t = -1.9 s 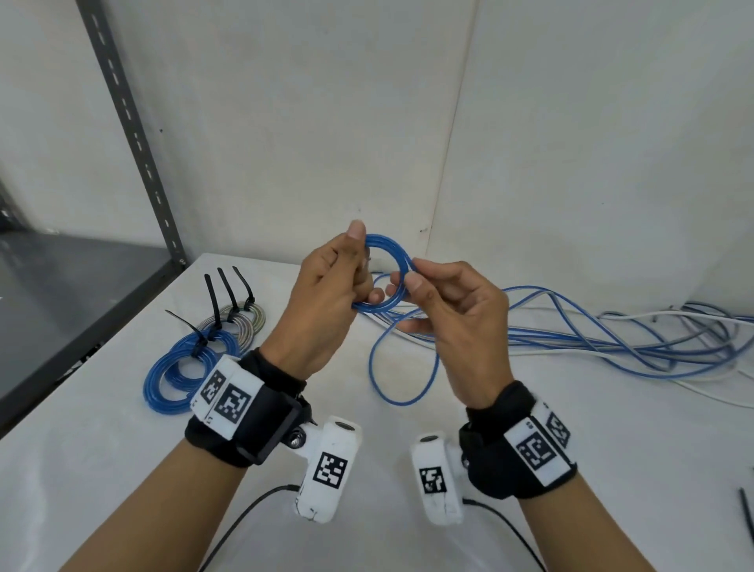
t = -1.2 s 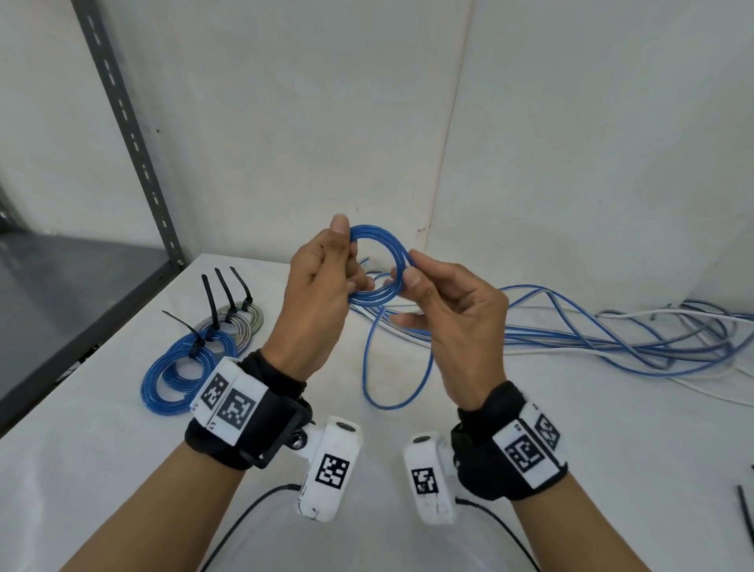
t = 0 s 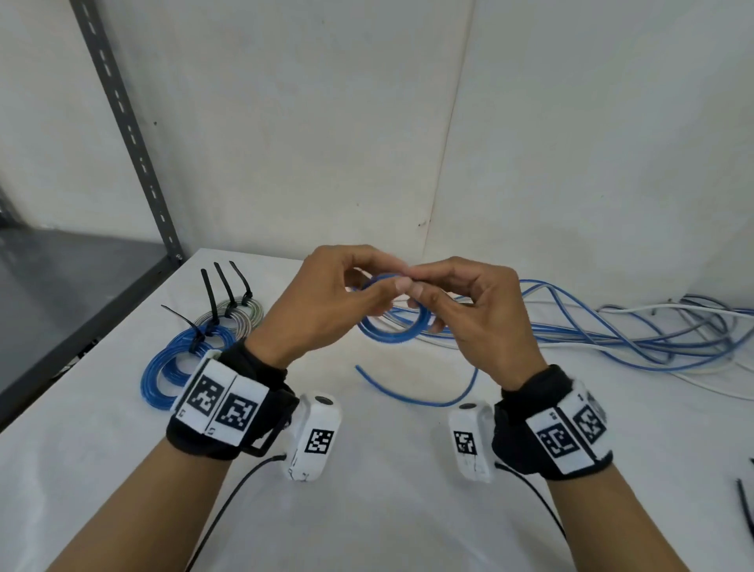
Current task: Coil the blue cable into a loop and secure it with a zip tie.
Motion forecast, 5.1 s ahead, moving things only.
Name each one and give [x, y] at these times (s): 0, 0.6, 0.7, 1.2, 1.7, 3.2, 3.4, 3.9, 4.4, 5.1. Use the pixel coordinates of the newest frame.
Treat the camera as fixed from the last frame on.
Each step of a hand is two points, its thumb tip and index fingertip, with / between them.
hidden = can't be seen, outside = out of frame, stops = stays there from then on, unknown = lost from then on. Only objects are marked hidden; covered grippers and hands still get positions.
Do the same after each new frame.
blue cable with a silvery side: [394, 309] [391, 273] [397, 280] [387, 262] [389, 327] [375, 267] [387, 273] [385, 278] [379, 271] [394, 285]
left hand: [403, 283]/[406, 275] [377, 257]/[377, 252] [384, 267]/[385, 257] [371, 248]/[374, 251] [400, 265]/[403, 302] [333, 226]/[349, 240] [358, 234]/[370, 253] [354, 222]/[352, 253] [345, 233]/[351, 253] [391, 248]/[391, 277]
right hand: [414, 287]/[408, 278] [425, 265]/[422, 242] [426, 266]/[423, 241] [432, 264]/[429, 238] [409, 298]/[398, 285] [418, 268]/[421, 245] [426, 266]/[422, 248] [430, 260]/[429, 249] [424, 263]/[418, 247] [439, 261]/[430, 252]

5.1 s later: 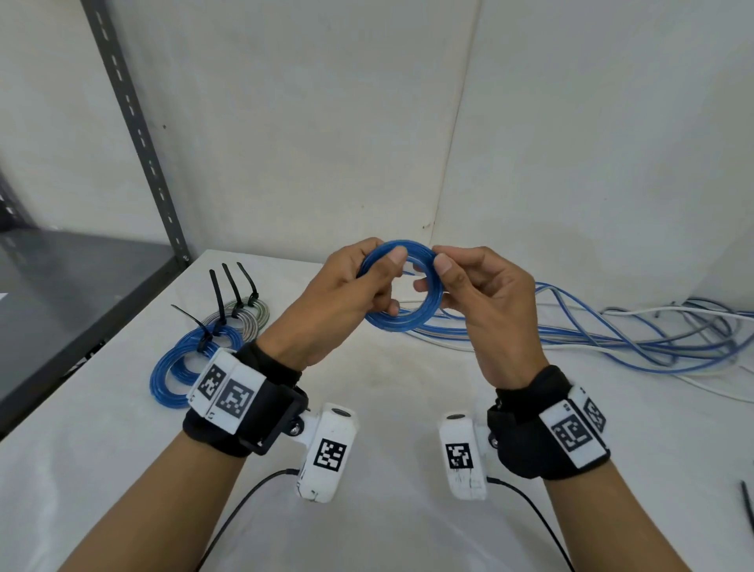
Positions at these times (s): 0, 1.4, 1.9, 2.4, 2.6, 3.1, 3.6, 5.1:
blue cable with a silvery side: [401, 285] [409, 284] [390, 310] [389, 301] [394, 301] [404, 283] [412, 267] [446, 290]
left hand: [398, 250]/[397, 278] [396, 271]/[399, 261] [387, 299]/[386, 290] [384, 287]/[384, 275] [388, 289]/[388, 276] [391, 279]/[393, 261] [395, 277]/[392, 257] [435, 297]/[437, 283]
right hand: [445, 262]/[435, 254] [433, 277]/[450, 271] [416, 303]/[430, 296] [421, 289]/[426, 284] [424, 289]/[433, 280] [438, 282]/[447, 263] [434, 275]/[453, 254] [490, 284]/[496, 270]

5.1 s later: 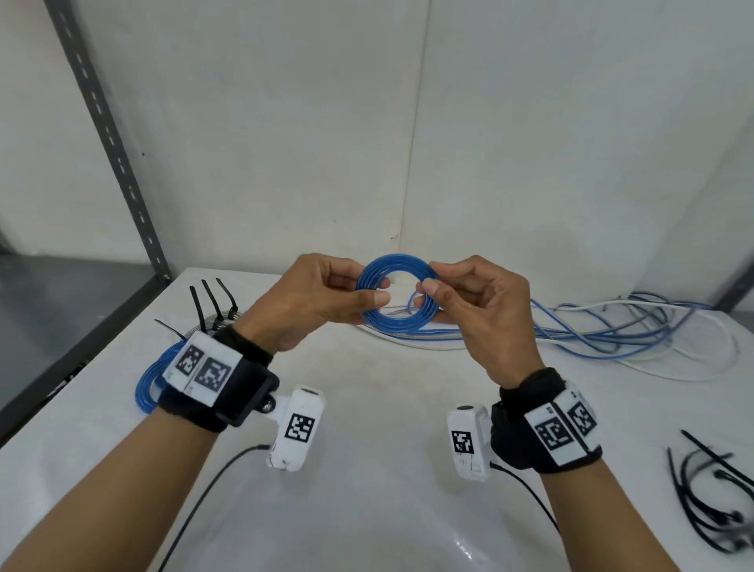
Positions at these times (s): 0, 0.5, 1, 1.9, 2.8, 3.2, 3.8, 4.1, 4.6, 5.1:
blue cable with a silvery side: [398, 294] [512, 369] [612, 428] [528, 421] [351, 301] [349, 291] [363, 295] [361, 296] [370, 294] [362, 296]
black zip tie: hidden hidden hidden [691, 422] [361, 276] [365, 283] [374, 286] [376, 286] [404, 269] [379, 284]
left hand: [387, 300]/[391, 288] [536, 317]/[519, 367] [631, 374]/[615, 409] [553, 369]/[530, 405] [340, 261]/[354, 269] [348, 248]/[367, 259] [359, 253]/[378, 265] [362, 252]/[380, 266] [370, 256]/[386, 268] [359, 250]/[378, 263]
right hand: [435, 286]/[439, 274] [548, 352]/[546, 339] [671, 415]/[659, 408] [697, 400]/[702, 416] [373, 289]/[376, 288] [380, 282]/[370, 283] [383, 286]/[377, 292] [383, 285]/[377, 291] [409, 268]/[395, 261] [394, 280]/[383, 283]

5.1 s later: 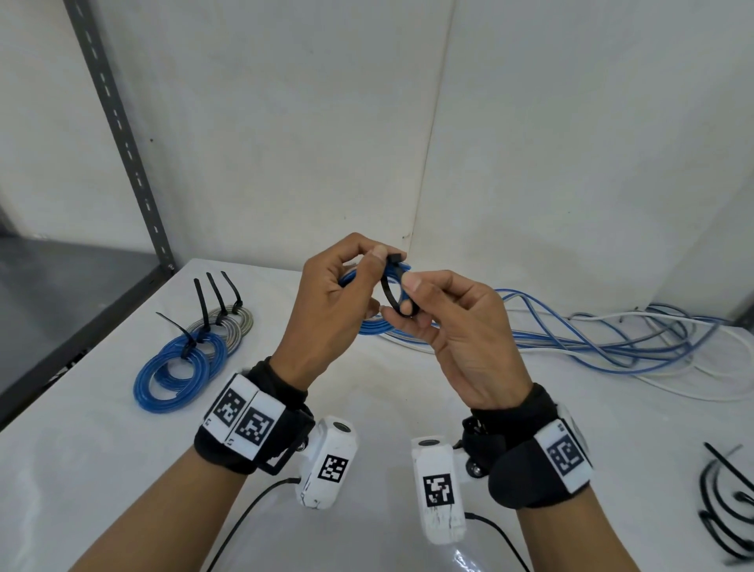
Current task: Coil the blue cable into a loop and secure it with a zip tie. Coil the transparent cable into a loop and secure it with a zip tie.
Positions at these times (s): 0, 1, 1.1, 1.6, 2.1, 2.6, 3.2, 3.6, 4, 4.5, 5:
blue cable with a silvery side: [375, 298] [411, 351] [421, 359] [424, 367] [425, 379] [414, 371] [317, 365] [161, 384] [148, 409] stops
black zip tie: [394, 287] [438, 310] [449, 313] [448, 307] [451, 316] [442, 308] [328, 295] [169, 319] [165, 351] stops
left hand: [374, 250]/[393, 263] [421, 306]/[423, 330] [433, 316]/[433, 340] [446, 321]/[431, 346] [446, 337]/[431, 356] [431, 325]/[425, 351] [312, 354]/[321, 358] [131, 377]/[145, 377] [124, 404]/[117, 402] [139, 381]/[124, 393] [360, 352]/[346, 355]
right hand: [411, 283]/[399, 285] [449, 274]/[444, 273] [463, 273]/[455, 274] [470, 269]/[457, 272] [473, 269]/[464, 273] [465, 266]/[454, 267] [318, 265]/[328, 263] [200, 379]/[221, 378] [163, 416]/[194, 405] [194, 392]/[226, 384] [473, 329]/[462, 301]

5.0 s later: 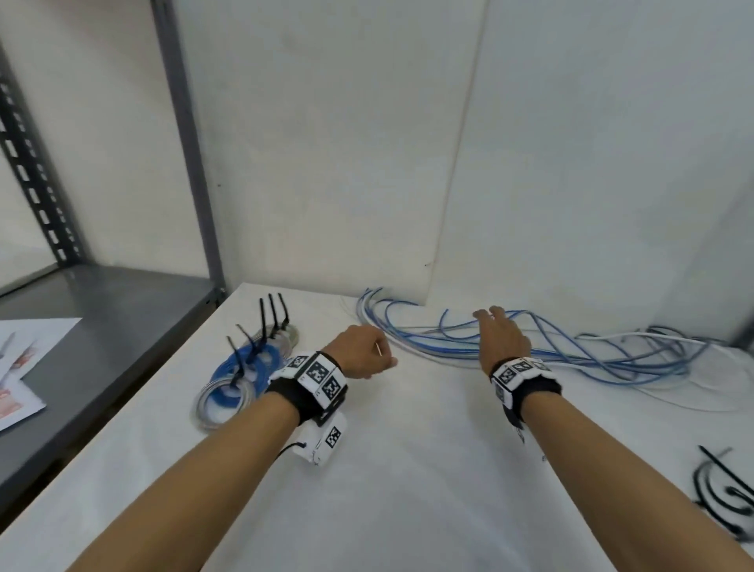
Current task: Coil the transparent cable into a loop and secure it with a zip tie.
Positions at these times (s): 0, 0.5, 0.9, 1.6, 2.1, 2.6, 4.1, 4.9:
transparent cable with blue stripe: hidden [459, 314] [488, 295] [574, 230] [549, 217] [495, 219] [426, 331] [429, 310]
left hand: [396, 361]/[385, 363] [473, 323]/[457, 323] [430, 249]/[417, 277] [473, 300]/[473, 320] [402, 239]/[406, 277] [359, 236]/[364, 272] [422, 325]/[426, 321] [414, 298]/[415, 295]
right hand: [491, 344]/[480, 320] [469, 309]/[468, 309] [543, 361]/[545, 366] [591, 246]/[590, 273] [587, 221]/[571, 226] [497, 298]/[509, 287] [437, 317]/[435, 296] [450, 300]/[454, 295]

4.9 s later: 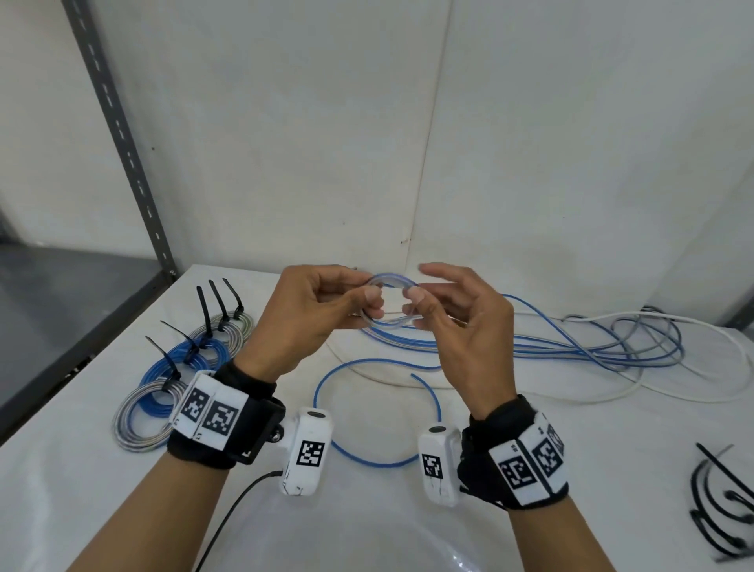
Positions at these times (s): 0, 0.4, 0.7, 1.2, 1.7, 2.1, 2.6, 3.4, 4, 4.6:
transparent cable with blue stripe: [390, 302] [386, 301] [379, 331] [366, 302] [389, 324] [360, 295] [379, 330] [376, 331] [388, 311] [378, 329]
left hand: [371, 288]/[374, 283] [369, 270]/[378, 299] [376, 290]/[372, 327] [345, 265]/[350, 295] [372, 290]/[368, 314] [335, 265]/[334, 288] [365, 285]/[355, 313] [373, 280]/[357, 320] [378, 286]/[389, 312] [373, 276]/[366, 320]
right hand: [416, 289]/[422, 283] [408, 297]/[410, 292] [394, 320]/[391, 320] [390, 301]/[392, 295] [404, 305]/[398, 298] [382, 305]/[389, 297] [399, 311]/[396, 305] [396, 312]/[387, 302] [417, 296]/[412, 285] [399, 307]/[392, 298]

